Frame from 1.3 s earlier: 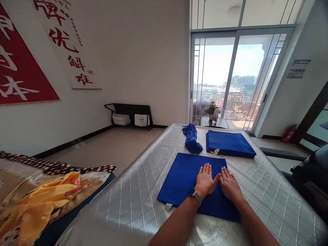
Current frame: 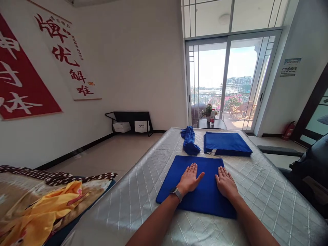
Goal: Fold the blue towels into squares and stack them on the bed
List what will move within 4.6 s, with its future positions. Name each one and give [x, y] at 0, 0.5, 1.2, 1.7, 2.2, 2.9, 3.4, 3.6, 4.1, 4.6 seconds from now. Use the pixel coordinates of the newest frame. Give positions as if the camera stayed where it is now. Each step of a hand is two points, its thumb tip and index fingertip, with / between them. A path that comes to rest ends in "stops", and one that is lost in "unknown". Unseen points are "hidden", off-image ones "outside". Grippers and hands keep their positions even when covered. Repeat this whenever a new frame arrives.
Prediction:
left hand: [203, 174]/[197, 166] [189, 172]/[184, 164] [182, 167]/[176, 162] [181, 166]/[175, 162] [182, 167]/[176, 162] [226, 168]/[223, 160] [222, 163]/[220, 159] [219, 163]/[215, 159] [209, 162]/[205, 157] [193, 160]/[189, 156]

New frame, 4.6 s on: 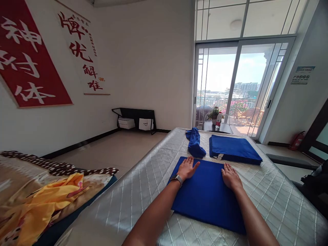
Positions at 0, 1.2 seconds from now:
left hand: [199, 164]/[194, 158] [191, 162]/[186, 157]

